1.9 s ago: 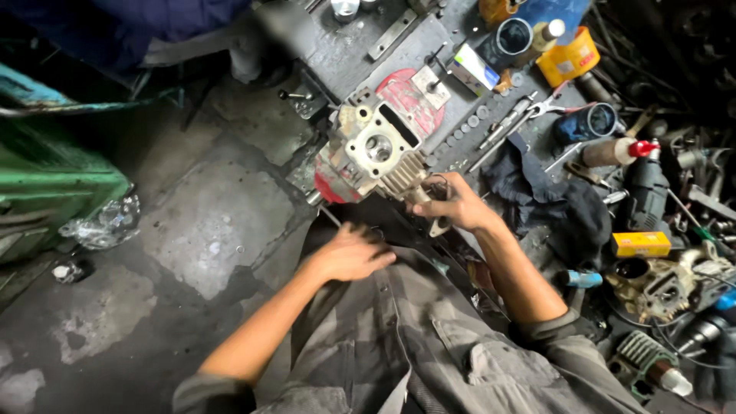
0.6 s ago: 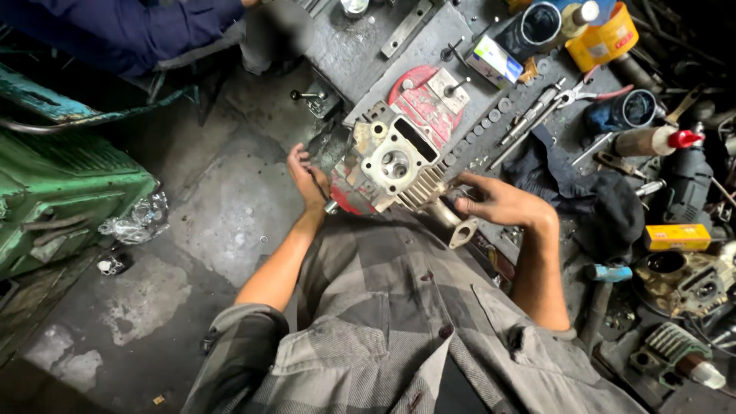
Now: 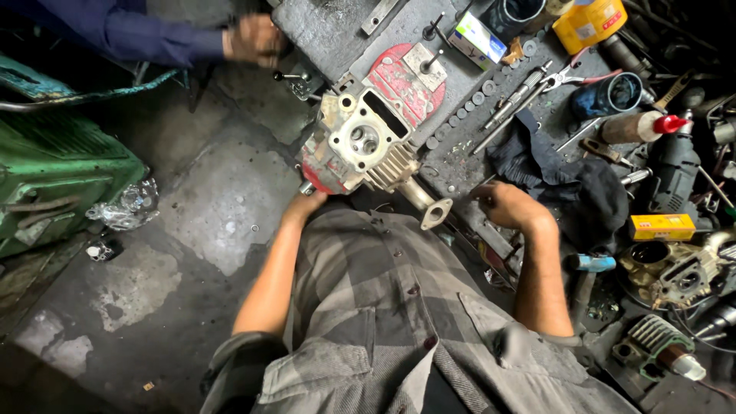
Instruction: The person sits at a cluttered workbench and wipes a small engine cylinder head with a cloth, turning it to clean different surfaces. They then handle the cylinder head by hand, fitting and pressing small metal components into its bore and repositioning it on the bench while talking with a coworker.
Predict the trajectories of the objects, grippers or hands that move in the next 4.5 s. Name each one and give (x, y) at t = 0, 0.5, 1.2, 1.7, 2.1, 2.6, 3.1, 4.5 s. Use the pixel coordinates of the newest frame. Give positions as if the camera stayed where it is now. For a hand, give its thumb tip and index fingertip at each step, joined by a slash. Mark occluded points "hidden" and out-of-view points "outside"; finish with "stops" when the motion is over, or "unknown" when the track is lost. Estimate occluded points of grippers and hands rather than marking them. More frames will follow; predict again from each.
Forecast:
small steel engine valve: hidden hidden (290, 217) (271, 213) (268, 201) (277, 188) (296, 183) (274, 203)
left hand: (331, 174)/(337, 167) (385, 218)/(380, 219) (293, 223)/(287, 211) (272, 216)/(264, 206) (267, 203)/(259, 192) (273, 189)/(268, 179) (286, 182)/(284, 173) (274, 200)/(266, 192)
right hand: (484, 207)/(468, 197) (393, 229)/(391, 216) (517, 35)/(523, 17) (516, 13)/(524, 2) outside (668, 181)/(643, 181) outside (503, 26)/(506, 15)

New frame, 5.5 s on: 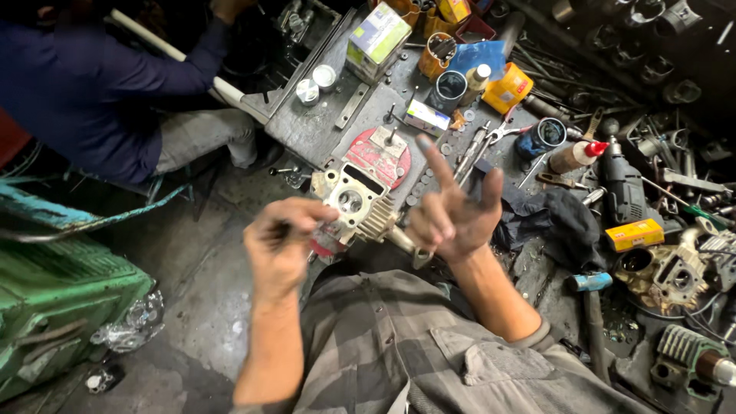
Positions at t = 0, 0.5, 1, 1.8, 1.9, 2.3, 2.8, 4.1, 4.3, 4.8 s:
small steel engine valve: (325, 215) (405, 246) (392, 223) (413, 233) (410, 233) (406, 231) (382, 218) (286, 252) (281, 253) (247, 208)
left hand: (312, 220)/(309, 223) (398, 239)/(392, 242) (386, 217)/(381, 224) (420, 240)/(391, 236) (419, 238)/(388, 237) (408, 241)/(382, 241) (380, 229)/(358, 232) (292, 255)/(275, 257) (287, 256)/(269, 256) (239, 208)/(228, 195)
right hand: (506, 168)/(422, 141) (478, 257)/(413, 206) (402, 269)/(408, 192) (451, 294)/(429, 199) (446, 297)/(427, 204) (414, 267)/(424, 194) (407, 252)/(399, 225) (447, 107)/(453, 89) (445, 93)/(459, 70) (521, 168)/(435, 142)

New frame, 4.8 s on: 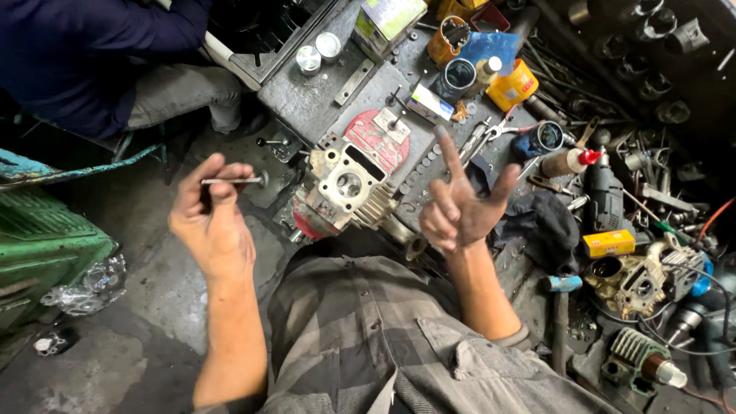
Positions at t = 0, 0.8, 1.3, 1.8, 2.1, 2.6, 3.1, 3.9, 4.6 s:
small steel engine valve: (239, 181) (488, 271) (478, 293) (462, 307) (438, 284) (414, 277) (399, 257) (483, 215) (391, 224)
left hand: (231, 180)/(220, 165) (474, 280)/(473, 277) (469, 300)/(463, 307) (452, 312)/(437, 317) (425, 293)/(408, 294) (390, 288)/(376, 280) (368, 260)/(358, 251) (463, 226)/(453, 222) (383, 258)/(396, 263)
right hand: (523, 170)/(443, 133) (530, 302)/(477, 238) (493, 342)/(472, 262) (482, 320)/(458, 237) (467, 327)/(437, 244) (439, 338)/(427, 248) (404, 349)/(407, 274) (456, 283)/(454, 265) (396, 232)/(403, 222)

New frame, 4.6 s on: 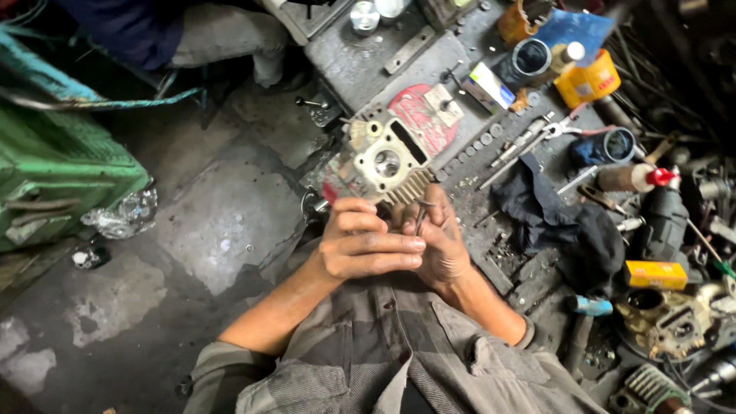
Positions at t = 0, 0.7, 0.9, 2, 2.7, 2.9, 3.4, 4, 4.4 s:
small steel engine valve: (421, 215) (388, 159) (387, 160) (384, 167) (380, 166) (379, 163) stops
dark blue cloth rag: (538, 207) (538, 207) (538, 207) (538, 207) (538, 207) (538, 207) (528, 202) (566, 213) (567, 230)
left hand: (406, 249)/(419, 258) (329, 187)/(326, 187) (336, 180)/(336, 180) (363, 199)/(350, 183) (375, 201)/(372, 167) (374, 192)/(372, 164) (375, 165)/(375, 153) stops
right hand: (425, 225)/(433, 215) (400, 163)/(399, 141) (397, 164)/(395, 143) (459, 168)/(467, 146) (467, 193)/(452, 183) (519, 198)/(510, 183) (552, 215)/(565, 207) (586, 231)/(615, 209) (520, 199)/(527, 203)

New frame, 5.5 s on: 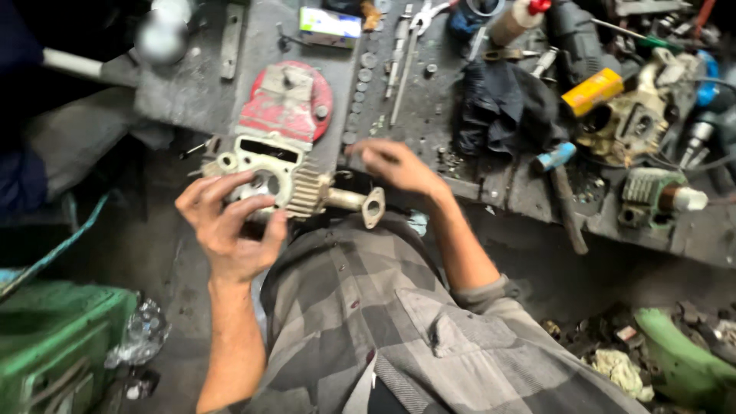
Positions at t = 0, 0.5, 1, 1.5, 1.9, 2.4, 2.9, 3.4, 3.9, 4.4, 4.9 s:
left hand: (280, 207)/(269, 202) (299, 232)/(277, 215) (291, 241)/(275, 195) (288, 241)/(275, 186) (287, 244)/(272, 216) (287, 241)/(274, 193) (285, 243)/(274, 189) (158, 136)/(154, 123) (195, 60)/(127, 23) (85, 63)/(147, 17) (282, 206)/(206, 136)
right hand: (363, 155)/(350, 150) (332, 200)/(325, 198) (335, 188)/(316, 172) (332, 169)/(319, 168) (337, 186)/(330, 171) (334, 194)/(328, 191) (336, 200)/(336, 192) (349, 182)/(340, 182) (336, 184)/(329, 182) stops

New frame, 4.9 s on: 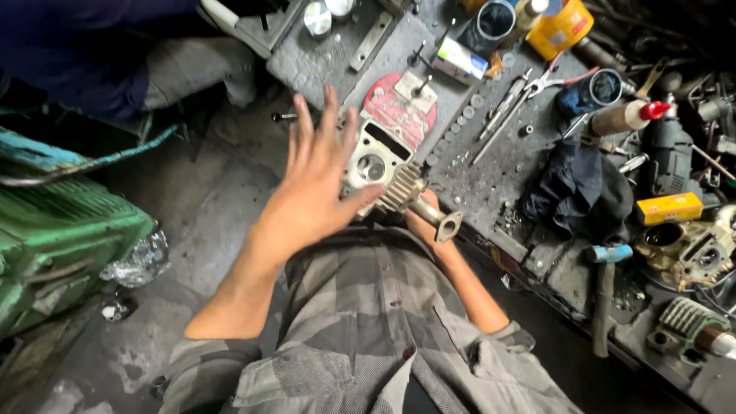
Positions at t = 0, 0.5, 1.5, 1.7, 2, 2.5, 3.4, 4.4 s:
left hand: (380, 193)/(348, 112) (428, 216)/(367, 154) (385, 229)/(361, 223) (391, 252)/(377, 249) (399, 245)/(385, 217) (405, 209)/(401, 192) (398, 189)/(413, 180) (399, 179)/(413, 169)
right hand: (399, 201)/(395, 196) (399, 203)/(400, 185) (403, 183)/(397, 177) (408, 187)/(407, 166) (434, 177)/(428, 176) (440, 191)/(452, 178) (431, 194)/(443, 174) (395, 142)/(445, 110)

